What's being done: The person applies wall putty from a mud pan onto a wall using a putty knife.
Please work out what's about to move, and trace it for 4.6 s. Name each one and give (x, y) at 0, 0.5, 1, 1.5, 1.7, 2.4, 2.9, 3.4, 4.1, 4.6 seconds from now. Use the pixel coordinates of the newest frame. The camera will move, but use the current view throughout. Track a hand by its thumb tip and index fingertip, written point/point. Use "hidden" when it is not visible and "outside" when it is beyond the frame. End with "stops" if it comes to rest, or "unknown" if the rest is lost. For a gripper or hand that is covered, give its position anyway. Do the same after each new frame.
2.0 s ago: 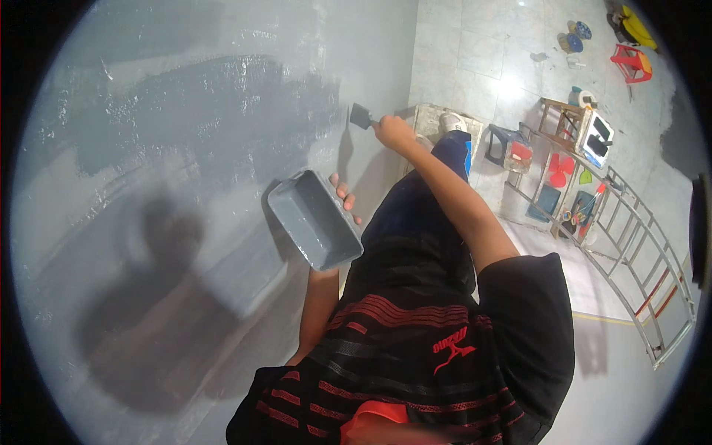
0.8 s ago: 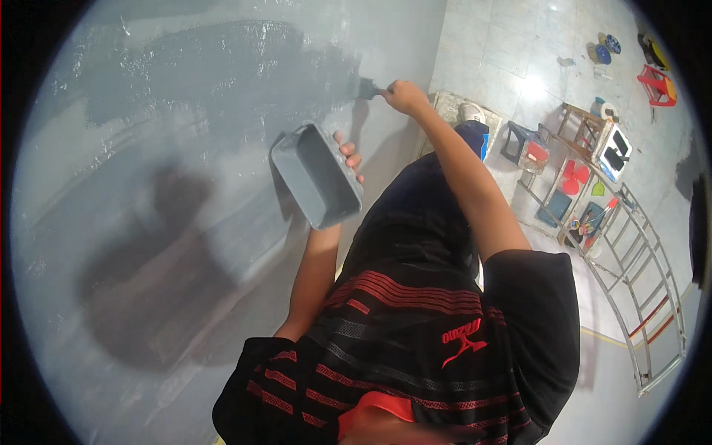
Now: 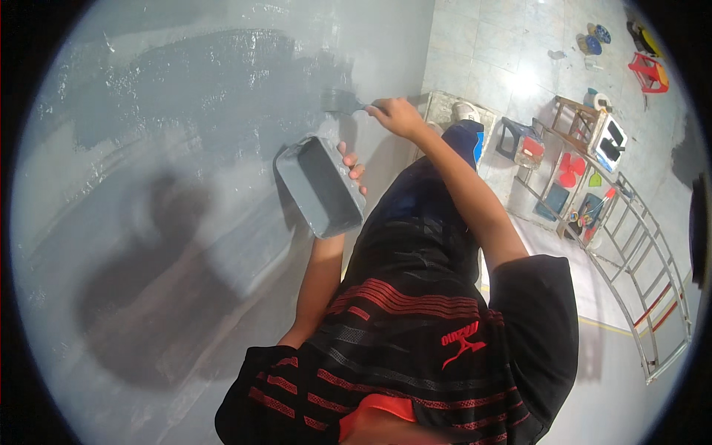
gray rectangular plastic tub: (319, 187) (321, 187) (326, 185) (365, 160) (374, 145) (339, 159) (326, 171) (325, 167) hidden hidden
gray paint-covered flat brush: (349, 103) (365, 91) (334, 81) (362, 78) (376, 72) (333, 146) (358, 99) (346, 181) (354, 97) (314, 133)
left hand: (308, 167)/(343, 145) (318, 164)/(344, 144) (312, 167)/(349, 145) (349, 158)/(373, 134) (333, 134)/(360, 110) (300, 149)/(321, 117) (280, 168)/(304, 134) (281, 166)/(296, 131) unknown
right hand: (364, 111)/(370, 113) (374, 97)/(384, 102) (355, 85)/(362, 85) (385, 82)/(397, 84) (394, 67)/(418, 70) (345, 137)/(369, 114) (389, 100)/(412, 74) (403, 172)/(358, 166) (394, 122)/(380, 98) (351, 152)/(335, 135)

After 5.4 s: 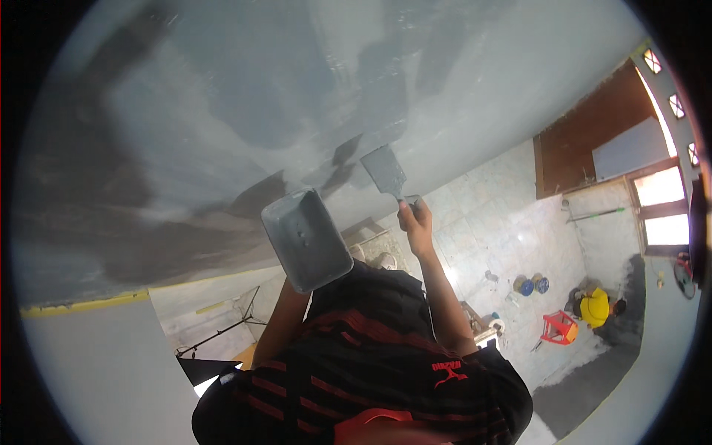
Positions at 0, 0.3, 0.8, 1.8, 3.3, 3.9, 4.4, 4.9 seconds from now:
gray rectangular plastic tub: (307, 240) (317, 229) (313, 224) (318, 223) (318, 212) (298, 237) (304, 237) (320, 199)
gray paint-covered flat brush: (390, 179) (406, 158) (409, 154) (412, 160) (393, 129) (403, 168) (391, 149) hidden
left hand: (285, 227)/(319, 205) (297, 219)/(331, 198) (302, 214)/(332, 198) (306, 210)/(337, 194) (307, 197)/(340, 180) (288, 223)/(315, 204) (280, 226)/(305, 207) (267, 186)/(316, 159)
right hand: (401, 203)/(401, 208) (418, 182)/(417, 189) (418, 169)/(417, 178) (424, 179)/(421, 189) (406, 147)/(402, 151) (416, 184)/(406, 197) (415, 181)/(402, 184) unknown

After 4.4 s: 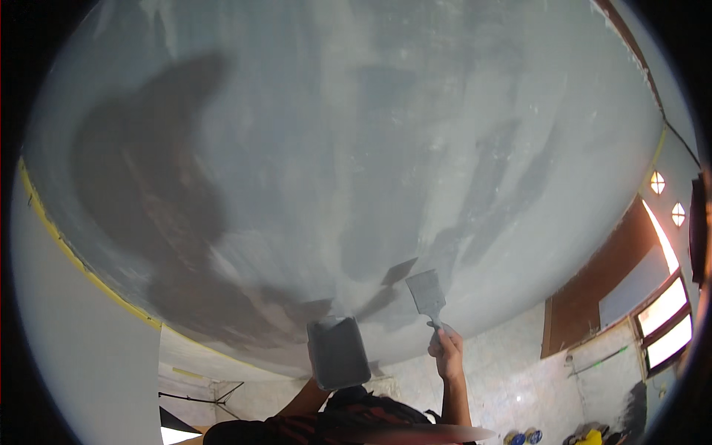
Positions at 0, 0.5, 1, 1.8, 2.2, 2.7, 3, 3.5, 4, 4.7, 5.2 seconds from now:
gray rectangular plastic tub: (338, 353) (372, 326) (385, 302) (374, 307) (373, 305) (377, 307) (372, 306) (378, 314) (380, 308) (387, 301) (405, 300)
gray paint-covered flat brush: (429, 301) (483, 149) outside (388, 118) outside outside (367, 138) (382, 113) (413, 38) (414, 125) (435, 280)
left hand: (320, 337)/(347, 330) (335, 303)/(377, 296) (344, 281)/(389, 266) (338, 282)/(376, 268) (341, 278)/(377, 268) (346, 284)/(380, 274) (339, 281)/(378, 271) (345, 286)/(381, 277) (353, 278)/(387, 272) (353, 274)/(389, 263) (360, 278)/(408, 266)
right hand: (442, 328)/(430, 330) (517, 208)/(518, 172) (481, 47)/(451, 14) (459, 166)/(446, 137) (497, 31)/(458, 1) (505, 18)/outside (442, 173)/(427, 157) (451, 169)/(416, 118) (494, 96)/(478, 79) (482, 181)/(447, 140) (473, 280)/(464, 273)

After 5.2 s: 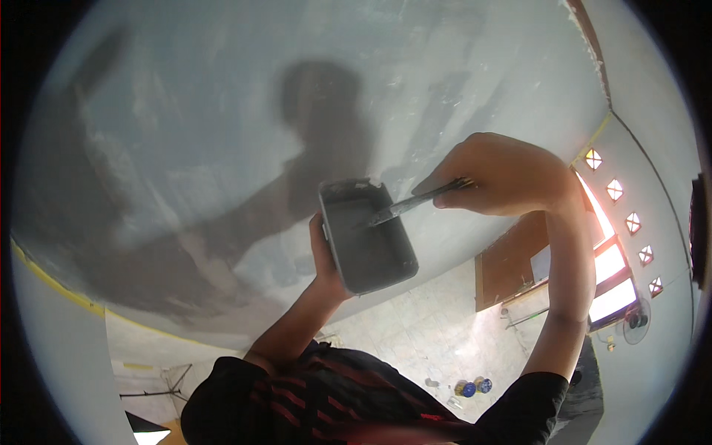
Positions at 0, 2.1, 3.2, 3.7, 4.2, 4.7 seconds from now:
gray paint-covered flat brush: (407, 205) (499, 41) outside (425, 13) (418, 28) (394, 52)
left hand: (319, 216)/(368, 201) (307, 207)/(366, 185) (327, 195)/(374, 185) (329, 199)/(372, 189) (330, 202)/(373, 193) (346, 214)/(368, 193)
right hand: (447, 201)/(434, 198) (545, 75)/(534, 69) (496, 42)/(468, 20) outside (504, 56)/(487, 43) (475, 58)/(464, 59)

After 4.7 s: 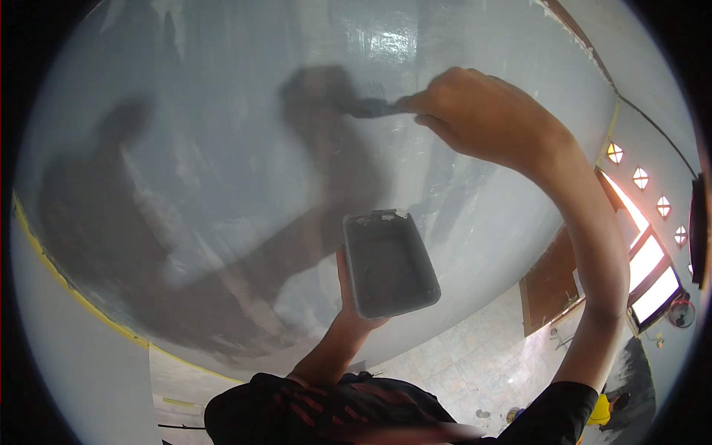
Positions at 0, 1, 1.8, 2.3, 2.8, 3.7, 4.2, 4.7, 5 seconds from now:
gray rectangular plastic tub: (389, 264) (386, 264) (373, 267) (358, 294) (351, 300) hidden hidden hidden hidden
gray paint-covered flat brush: (376, 107) (398, 17) (423, 156) (408, 198) (402, 166) (402, 216) (400, 169) (421, 174) (399, 188)
left hand: (368, 254)/(386, 233) (378, 266)/(378, 238) (337, 252)/(373, 236) (336, 281)/(362, 266) (316, 285)/(352, 270) unknown
right hand: (445, 94)/(437, 97) (461, 40)/(446, 36) (475, 169)/(464, 161) (447, 230)/(431, 204) (441, 216)/(421, 186) (421, 240)/(411, 255) (418, 199)/(408, 213) (442, 212)/(429, 229) (412, 216)/(407, 240)

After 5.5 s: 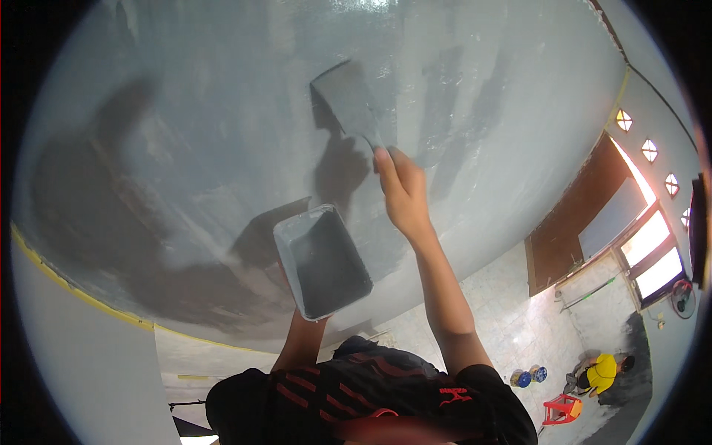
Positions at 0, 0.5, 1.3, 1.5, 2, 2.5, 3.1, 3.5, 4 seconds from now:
gray rectangular plastic tub: hidden hidden hidden hidden (269, 309) (273, 309) (279, 312) (235, 331) (192, 360)
gray paint-covered flat brush: (355, 115) (364, 208) (349, 241) (303, 194) (320, 244) (269, 182) (371, 292) (302, 274) (158, 238)
right hand: (379, 158)/(385, 185) (385, 232)/(386, 252) (362, 264)/(362, 278) (323, 232)/(327, 242) (334, 268)/(340, 280) (286, 221)/(291, 236) (386, 308)/(388, 318) (314, 298)/(314, 296) (164, 267)/(169, 269)

